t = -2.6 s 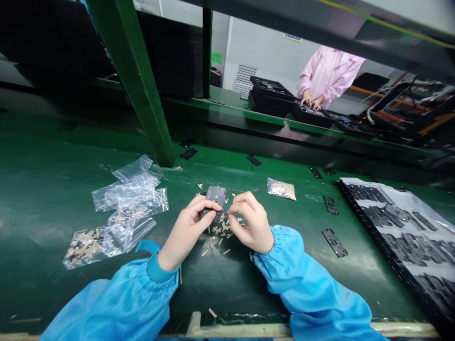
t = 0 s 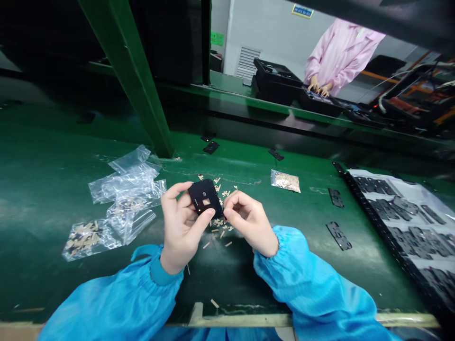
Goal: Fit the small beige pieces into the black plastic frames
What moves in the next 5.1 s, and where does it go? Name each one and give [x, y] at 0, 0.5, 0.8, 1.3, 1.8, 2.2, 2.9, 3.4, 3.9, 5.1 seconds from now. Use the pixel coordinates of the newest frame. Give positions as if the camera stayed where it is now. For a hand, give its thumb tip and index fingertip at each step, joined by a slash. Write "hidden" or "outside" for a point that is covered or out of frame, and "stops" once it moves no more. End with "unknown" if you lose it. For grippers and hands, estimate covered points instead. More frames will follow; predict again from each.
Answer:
black plastic frame: [205, 199] [208, 202] [211, 201] [212, 202] [215, 205] [210, 203] [268, 153] [282, 156] [317, 164] [317, 164]
black plastic frame: [211, 147] [211, 147] [211, 147] [211, 147] [211, 147] [211, 147] [211, 147] [242, 145] [195, 183] [177, 182]
left hand: [213, 208]/[191, 186] [215, 210]/[194, 186] [218, 210]/[199, 182] [219, 210]/[206, 184] [218, 208]/[209, 190] [216, 210]/[200, 185] [209, 196]/[205, 183] [208, 196]/[209, 189] [209, 191]/[207, 182] [185, 183]/[176, 175]
right hand: [224, 210]/[230, 216] [222, 217]/[231, 215] [222, 213]/[228, 220] [223, 214]/[227, 222] [220, 222]/[219, 215] [218, 233]/[227, 229] [261, 160]/[265, 158] [238, 151]/[241, 147] [216, 168]/[217, 177] [213, 213]/[209, 212]

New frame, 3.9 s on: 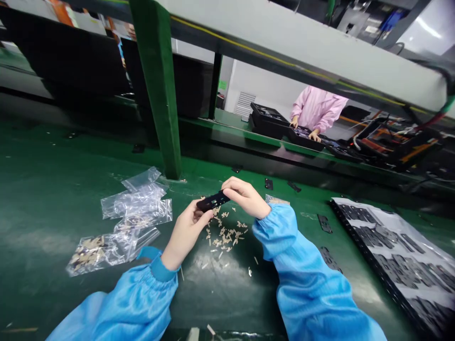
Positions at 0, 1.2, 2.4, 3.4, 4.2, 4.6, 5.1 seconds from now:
black plastic frame: [213, 201] [192, 200] [195, 200] [218, 219] [231, 215] [225, 215] [225, 215]
small beige piece: hidden hidden [217, 211] [231, 208] [228, 213] stops
left hand: [214, 210]/[212, 202] [194, 202]/[187, 195] [199, 204]/[192, 200] [217, 215]/[206, 194] [228, 222]/[234, 221] [226, 222]/[230, 222] [224, 221]/[227, 221]
right hand: [223, 191]/[222, 198] [212, 233]/[209, 232] [218, 220]/[219, 219] [233, 212]/[233, 208] [232, 221]/[226, 223] [234, 226]/[225, 218] [234, 227]/[226, 218]

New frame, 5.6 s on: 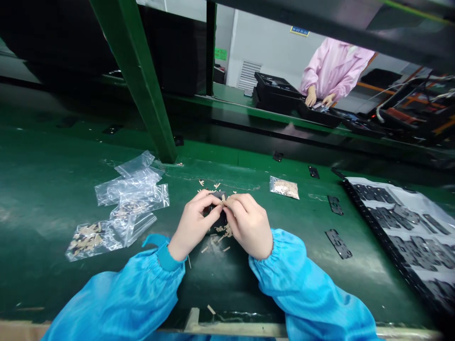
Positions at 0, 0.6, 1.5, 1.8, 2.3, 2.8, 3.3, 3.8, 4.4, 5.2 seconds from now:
black plastic frame: [216, 205] [217, 205] [215, 207] [216, 205] [218, 205] [211, 217] [212, 205] stops
left hand: [221, 205]/[224, 210] [222, 208]/[225, 214] [218, 207]/[220, 216] [216, 207]/[219, 216] [219, 208]/[221, 217] [215, 206]/[212, 216] [212, 201]/[215, 208] [211, 206]/[217, 209] stops
right hand: [227, 208]/[223, 208] [226, 207]/[222, 210] [237, 207]/[232, 212] [237, 209]/[230, 212] [225, 209]/[225, 215] [234, 213]/[225, 213] [233, 207]/[234, 211] [228, 214]/[230, 219] stops

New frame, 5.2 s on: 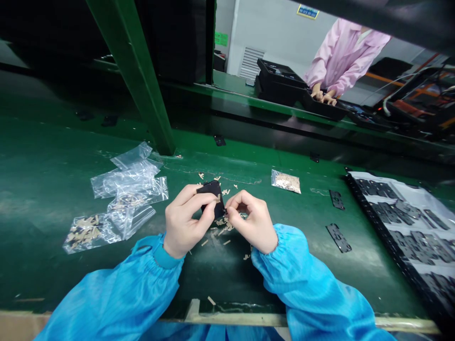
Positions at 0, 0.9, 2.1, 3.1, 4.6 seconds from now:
left hand: [211, 200]/[217, 203] [213, 202]/[221, 205] [212, 201]/[219, 203] [211, 202]/[217, 206] [207, 199]/[208, 204]

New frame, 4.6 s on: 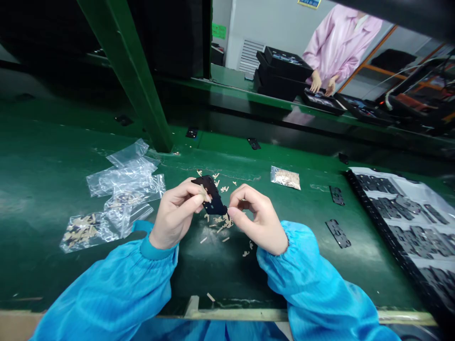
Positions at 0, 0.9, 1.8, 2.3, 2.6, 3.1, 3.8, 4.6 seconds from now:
black plastic frame: [210, 194] [212, 198] [217, 198] [219, 197] [216, 199] [215, 197] [275, 145] [275, 145]
black plastic frame: [253, 143] [253, 143] [253, 143] [253, 143] [253, 143] [253, 143] [281, 147] [215, 173]
left hand: [204, 196]/[205, 202] [205, 202]/[207, 208] [212, 195]/[210, 199] [216, 193]/[213, 196] [211, 195]/[209, 201] [207, 199]/[206, 205] [209, 188]/[210, 194] [216, 192]/[219, 198]
right hand: [230, 209]/[233, 214] [226, 215]/[238, 217] [229, 206]/[232, 213] [232, 208]/[229, 207] [210, 233]/[221, 207] [225, 217]/[228, 229] [276, 150]/[280, 147] [226, 186]/[227, 180]

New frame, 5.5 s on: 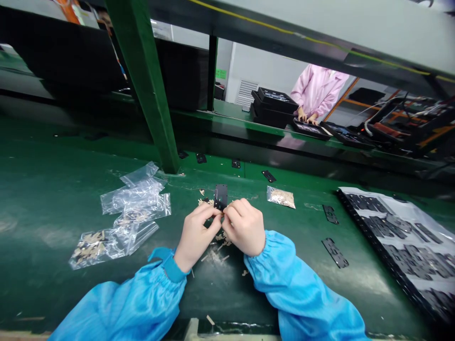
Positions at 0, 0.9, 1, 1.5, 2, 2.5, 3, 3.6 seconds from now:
black plastic frame: [220, 198] [220, 199] [221, 201] [228, 207] [218, 198] [218, 199] stops
left hand: [220, 215]/[224, 221] [212, 210]/[212, 220] [211, 209]/[210, 219] [221, 215]/[219, 227] [216, 210]/[218, 208] [214, 212]/[219, 214] [220, 214]/[224, 207] [216, 218]/[216, 223]
right hand: [228, 212]/[226, 219] [230, 214]/[233, 223] [228, 219]/[230, 225] [228, 216]/[225, 221] [232, 205]/[234, 210] [232, 203]/[235, 209] [233, 210]/[234, 216] [231, 213]/[232, 220]

